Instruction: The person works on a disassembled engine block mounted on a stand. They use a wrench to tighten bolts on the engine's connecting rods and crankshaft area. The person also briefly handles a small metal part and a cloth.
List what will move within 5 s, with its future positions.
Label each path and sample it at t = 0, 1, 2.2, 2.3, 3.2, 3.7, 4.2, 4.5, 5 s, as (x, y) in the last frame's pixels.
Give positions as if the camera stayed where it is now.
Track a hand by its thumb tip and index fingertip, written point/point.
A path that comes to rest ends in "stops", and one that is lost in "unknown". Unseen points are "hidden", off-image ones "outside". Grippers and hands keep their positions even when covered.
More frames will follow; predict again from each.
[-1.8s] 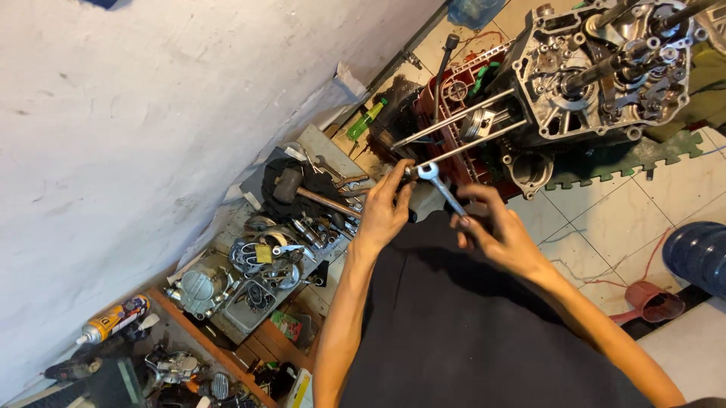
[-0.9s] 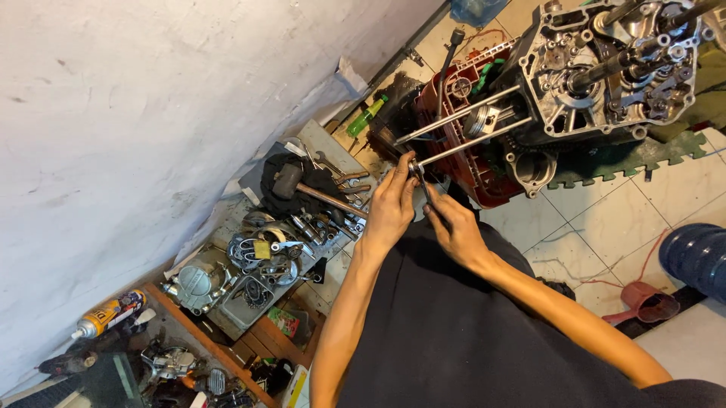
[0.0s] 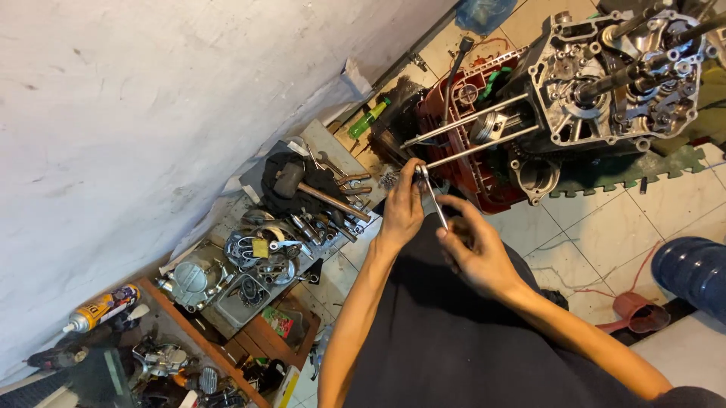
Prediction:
silver combination wrench: (436, 203) (433, 219) (441, 214) (442, 212) (449, 204) (434, 207) (430, 206) (425, 213) (416, 202)
long steel cylinder stud with nut: (479, 148) (474, 156) (480, 153) (480, 151) (484, 145) (479, 150) (473, 148) (459, 150) (462, 160)
left hand: (415, 187)/(417, 158) (413, 171)/(418, 191) (411, 179)/(432, 173) (413, 173)/(429, 173) (423, 175)/(422, 151) (415, 175)/(426, 160) (405, 169)/(422, 165) (401, 163)/(410, 178) (395, 170)/(408, 180)
right hand: (434, 242)/(433, 209) (431, 254)/(443, 264) (433, 252)/(447, 260) (436, 252)/(448, 259) (450, 254)/(461, 258) (436, 259)/(439, 256) (435, 253)/(443, 257) (429, 251)/(438, 258) (408, 203)/(409, 214)

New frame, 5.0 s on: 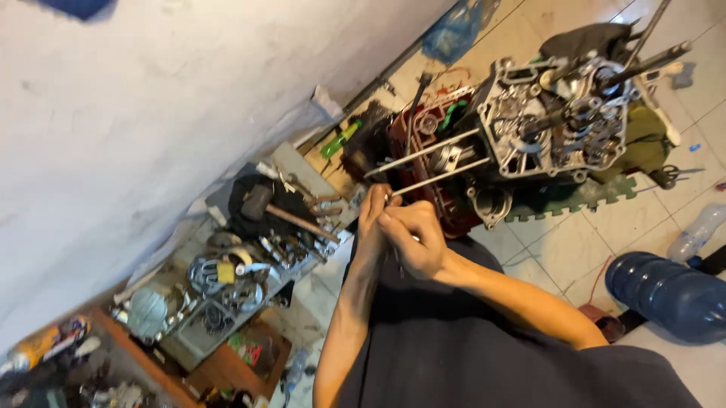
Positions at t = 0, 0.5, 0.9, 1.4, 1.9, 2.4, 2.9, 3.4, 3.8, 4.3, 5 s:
silver combination wrench: (395, 216) (352, 143) (455, 218) (481, 200) (470, 240) (454, 265) (437, 257) (437, 262) (441, 254) (426, 232) (426, 214)
long steel cylinder stud with nut: (439, 178) (439, 176) (443, 185) (491, 176) (476, 172) (476, 172) (476, 172) (472, 175) (472, 175) (477, 180) (481, 179)
left hand: (376, 186)/(388, 196) (372, 187)/(390, 191) (388, 196)/(406, 197) (448, 199)/(446, 192) (408, 194)/(407, 185) (396, 172)/(395, 163) (407, 214)/(406, 198) (422, 195)/(400, 194) (420, 200)/(414, 200) (402, 222)/(406, 215) (404, 204)/(411, 187)
right hand: (386, 217)/(387, 228) (316, 94)/(347, 131) (458, 217)/(472, 196) (443, 213)/(445, 201) (458, 233)/(458, 227) (449, 252)/(437, 255) (430, 274)/(429, 258) (436, 262)/(428, 260) (435, 261)/(432, 251) (426, 230)/(423, 231) (423, 211)/(430, 198)

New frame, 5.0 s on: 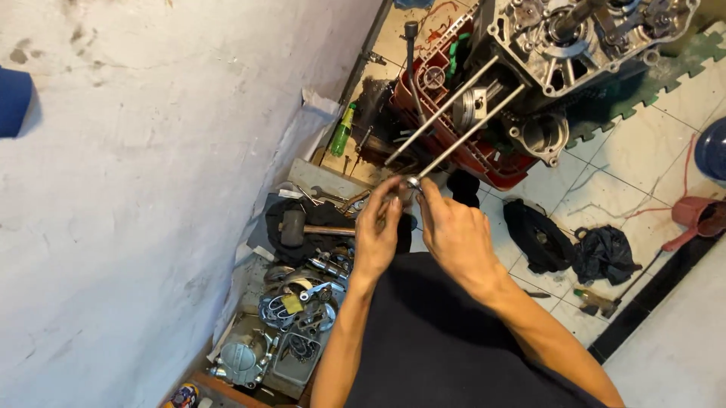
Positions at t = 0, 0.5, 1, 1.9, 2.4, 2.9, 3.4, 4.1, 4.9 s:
silver combination wrench: (424, 202) (426, 201) (424, 201) (466, 217) (452, 229) (439, 216) (427, 206) (430, 212) (389, 155)
long steel cylinder stud with nut: (470, 134) (476, 135) (464, 132) (467, 138) (452, 144) (462, 144) (462, 141) (451, 139) (438, 143)
left hand: (399, 199)/(400, 177) (414, 179)/(420, 173) (398, 182)/(409, 176) (426, 187)/(405, 188) (408, 209)/(410, 191) (414, 206)/(402, 182) (407, 196)/(401, 182) (394, 190)/(395, 185) (383, 194)/(384, 185)
right hand: (419, 200)/(422, 183) (423, 196)/(424, 179) (428, 217)/(427, 191) (467, 214)/(463, 209) (475, 241)/(474, 234) (445, 231)/(441, 210) (421, 202)/(418, 186) (433, 223)/(426, 213) (360, 137)/(373, 145)

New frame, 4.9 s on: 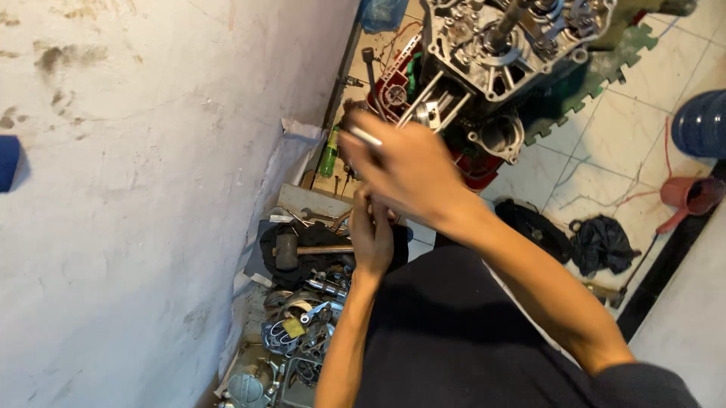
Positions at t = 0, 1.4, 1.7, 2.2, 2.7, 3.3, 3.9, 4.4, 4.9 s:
silver combination wrench: (375, 159) (425, 214) (437, 227) (347, 156) (410, 184) (435, 214) (434, 226) (344, 151) (466, 218)
long steel cylinder stud with nut: (425, 144) (436, 146) (437, 146) (430, 150) (440, 138) (453, 141) (435, 143) (429, 144) (453, 145)
left hand: (379, 198)/(381, 189) (392, 204)/(387, 194) (391, 203)/(384, 194) (382, 205)/(378, 200) (386, 194)/(387, 188) (409, 195)/(399, 186) (390, 199)/(388, 195) (375, 196)/(383, 206) (413, 192)/(399, 193)
right hand: (346, 144)/(360, 151) (448, 236)/(429, 213) (458, 248)/(444, 229) (312, 131)/(332, 133) (446, 190)/(448, 189) (447, 228)/(445, 212) (447, 244)/(448, 232) (312, 128)/(327, 129) (469, 203)/(463, 207)

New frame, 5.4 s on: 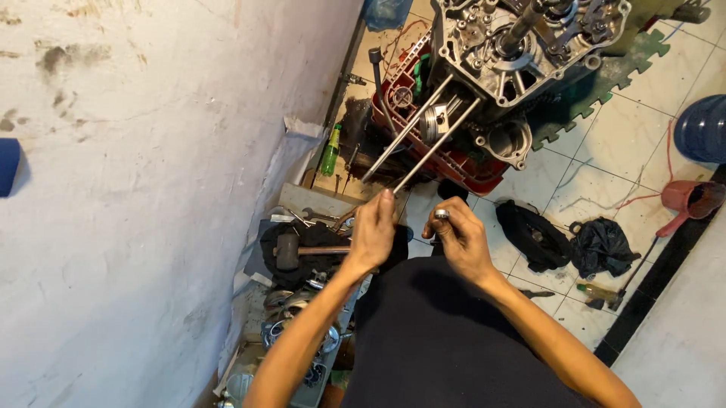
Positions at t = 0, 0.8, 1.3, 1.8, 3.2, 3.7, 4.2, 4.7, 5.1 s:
silver combination wrench: (439, 229) (440, 228) (439, 226) (444, 237) (449, 220) (426, 189) (432, 198) (436, 195) (436, 190)
long steel cylinder stud with nut: (436, 146) (426, 145) (424, 150) (430, 144) (431, 140) (421, 142) (421, 152) (433, 151) (434, 148)
left hand: (384, 195)/(390, 220) (384, 190)/(385, 215) (383, 205)/(372, 195) (389, 207)/(380, 191) (395, 194)/(371, 195) (375, 184)/(379, 211) (389, 199)/(366, 205) (389, 197)/(393, 211) (400, 195)/(375, 201)
right hand: (433, 222)/(428, 222) (433, 223)/(428, 223) (432, 221)/(428, 220) (433, 231)/(432, 224) (442, 205)/(438, 197) (420, 153)/(405, 150) (413, 159)/(404, 163) (422, 160)/(419, 167) (419, 159)/(421, 173)

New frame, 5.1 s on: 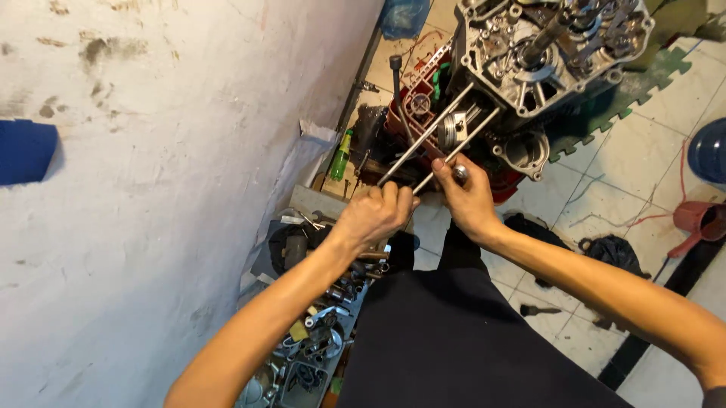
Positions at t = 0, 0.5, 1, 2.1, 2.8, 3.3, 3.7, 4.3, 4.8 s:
silver combination wrench: (454, 195) (456, 201) (452, 204) (453, 199) (459, 200) (440, 203) (432, 209) stops
long steel cylinder stud with nut: (454, 153) (449, 157) (448, 159) (448, 162) (454, 158) (438, 158) (427, 167) stops
left hand: (417, 198)/(390, 203) (399, 198)/(399, 225) (413, 203)/(397, 217) (396, 197)/(404, 217) (401, 197)/(406, 224) (392, 207)/(392, 229) (394, 217)/(381, 212) (401, 223)/(384, 213) (373, 211)/(384, 239)
right hand: (438, 163)/(439, 178) (437, 170)/(434, 176) (431, 173)/(430, 182) (436, 174)/(431, 181) (443, 171)/(436, 170) (422, 174)/(419, 174) (413, 185)/(406, 178) (407, 190)/(402, 182) (404, 191)/(409, 190)

